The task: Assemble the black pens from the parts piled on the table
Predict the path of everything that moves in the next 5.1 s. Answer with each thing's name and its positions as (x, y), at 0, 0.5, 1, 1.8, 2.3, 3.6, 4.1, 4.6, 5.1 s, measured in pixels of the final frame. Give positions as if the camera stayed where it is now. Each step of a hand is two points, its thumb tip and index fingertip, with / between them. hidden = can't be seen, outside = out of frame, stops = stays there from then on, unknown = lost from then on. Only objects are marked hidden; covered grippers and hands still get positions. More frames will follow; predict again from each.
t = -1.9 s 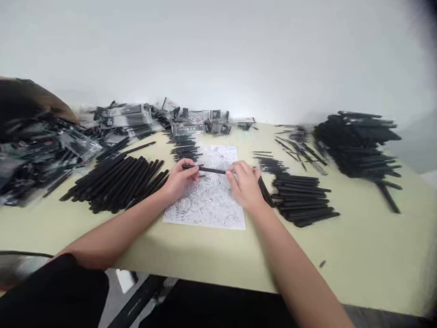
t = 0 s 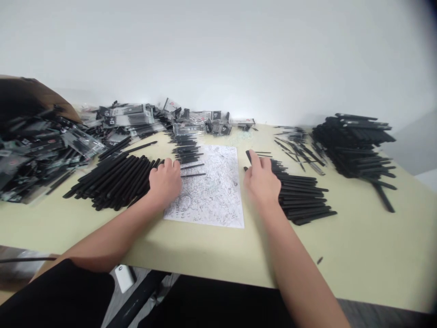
black pen: (253, 167) (264, 182) (264, 185) (269, 190) stops
black pen: hidden hidden hidden (204, 179) (211, 173) (213, 171) (214, 169) (210, 172) (210, 173)
left hand: (174, 173)/(175, 171) (173, 171)/(177, 170) (199, 178)/(203, 173) (204, 184)/(209, 174) (204, 179)/(204, 175) (201, 175)/(202, 171) stops
right hand: (251, 170)/(250, 152) (260, 171)/(259, 170) (261, 173)/(258, 171) (223, 173)/(223, 181) (235, 167)/(237, 179) (229, 171)/(230, 164) (232, 170)/(230, 166) (226, 173)/(223, 174) (224, 177)/(221, 175)

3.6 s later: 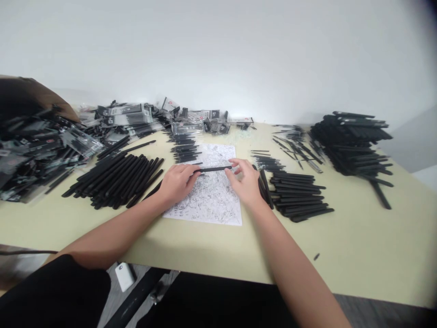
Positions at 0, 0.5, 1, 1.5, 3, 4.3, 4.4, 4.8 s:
black pen: (212, 169) (212, 167) (209, 171) (208, 172) (202, 174) (184, 177) (187, 177) (190, 187)
black pen tip section: hidden hidden hidden hidden (220, 177) (231, 172) stops
left hand: (199, 174)/(200, 170) (198, 173)/(199, 169) (199, 173)/(200, 170) (198, 174)/(202, 171) (202, 176)/(203, 174) (195, 172)/(194, 165) (195, 180)/(197, 173) (195, 188)/(201, 188)
right hand: (228, 170)/(228, 163) (230, 169)/(228, 164) (224, 172)/(221, 172) (222, 175)/(219, 174) (219, 179)/(219, 177) (230, 171)/(224, 171) stops

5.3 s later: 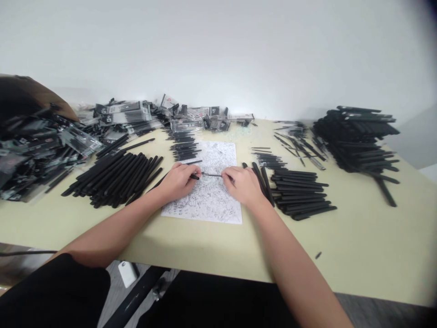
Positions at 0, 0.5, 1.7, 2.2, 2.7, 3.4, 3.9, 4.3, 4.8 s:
black pen tip section: (228, 177) (228, 177) (226, 179) (227, 179) (241, 171) (224, 176) (285, 162) (281, 161) (265, 161)
thin pen refill: (212, 174) (211, 173) (209, 173) (208, 173) (210, 165) (211, 169) (268, 157) (266, 155) hidden
left hand: (193, 178)/(199, 178) (192, 176)/(198, 176) (191, 176)/(197, 175) (191, 176)/(199, 175) (186, 170)/(193, 168) (199, 173)/(199, 171) (191, 177)/(195, 176) (189, 177)/(193, 177) (189, 176)/(195, 174)
right hand: (226, 176)/(223, 181) (224, 174)/(222, 180) (220, 175)/(217, 179) (220, 175)/(216, 179) (232, 168)/(231, 170) (219, 168)/(217, 165) (283, 160)/(279, 157) (279, 160)/(276, 156) (260, 158)/(256, 153)

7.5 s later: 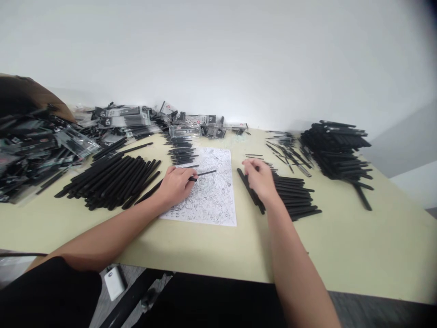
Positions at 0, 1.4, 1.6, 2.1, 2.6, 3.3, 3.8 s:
black pen tip section: hidden (249, 168) (245, 171) (242, 173) (239, 176) (224, 182) (218, 185)
left hand: (190, 180)/(196, 178) (197, 177)/(194, 172) (197, 177)/(193, 173) (196, 177)/(192, 174) (197, 177)/(192, 176) (202, 179)/(193, 179) (204, 184)/(194, 183)

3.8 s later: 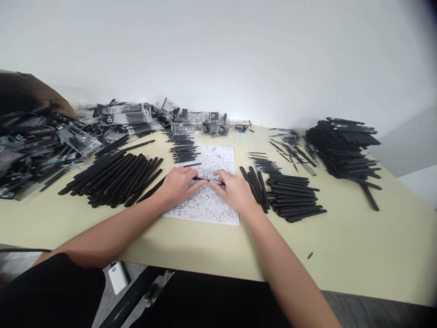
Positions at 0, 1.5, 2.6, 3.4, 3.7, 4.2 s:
black pen: (195, 178) (206, 180) (209, 171) stops
left hand: (206, 182)/(196, 181) (204, 183)/(205, 178) (200, 175)/(200, 172) stops
right hand: (210, 184)/(213, 176) (211, 184)/(205, 174) (229, 172)/(228, 162) (230, 170)/(227, 163) (229, 172)/(228, 160) (228, 173)/(229, 160)

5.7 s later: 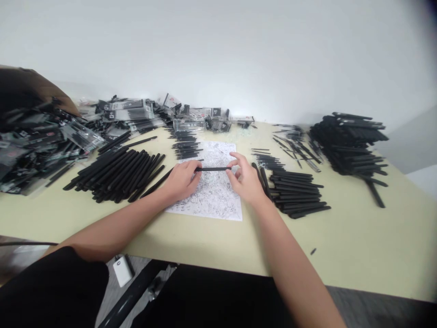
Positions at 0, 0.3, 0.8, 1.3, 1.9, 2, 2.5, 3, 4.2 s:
black pen: (211, 169) (211, 170) (211, 169) (211, 170) (211, 169) (211, 170) (211, 171) (213, 171) (262, 166)
left hand: (200, 173)/(202, 169) (200, 172)/(202, 169) (199, 173)/(201, 169) (200, 173)/(202, 170) (200, 173)/(203, 170) (200, 173)/(203, 170) (201, 174)/(203, 171) (202, 175)/(204, 170) (191, 169)/(195, 162)
right hand: (228, 171)/(229, 155) (229, 168)/(229, 155) (230, 168)/(229, 156) (229, 168)/(229, 156) (227, 169)/(227, 157) (227, 170)/(227, 158) (226, 170)/(226, 159) (229, 167)/(226, 159) (261, 167)/(260, 163)

